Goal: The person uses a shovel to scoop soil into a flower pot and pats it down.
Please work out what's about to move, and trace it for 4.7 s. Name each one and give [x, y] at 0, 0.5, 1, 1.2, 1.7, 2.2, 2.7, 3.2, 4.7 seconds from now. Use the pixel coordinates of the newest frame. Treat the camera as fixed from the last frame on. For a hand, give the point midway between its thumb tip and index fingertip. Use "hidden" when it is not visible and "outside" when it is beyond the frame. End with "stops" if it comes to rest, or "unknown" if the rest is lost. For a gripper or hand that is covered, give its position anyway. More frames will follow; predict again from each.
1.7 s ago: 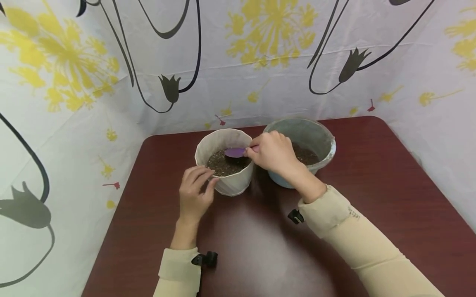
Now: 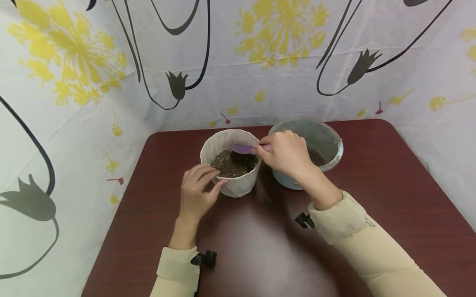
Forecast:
small purple shovel: [249, 149] [244, 153] [239, 148] [242, 152] [243, 156] [245, 156] [240, 156] [239, 150] [243, 152]
right hand: [260, 148] [254, 152] [250, 145] [253, 149] [252, 155] [255, 154] [253, 152] stops

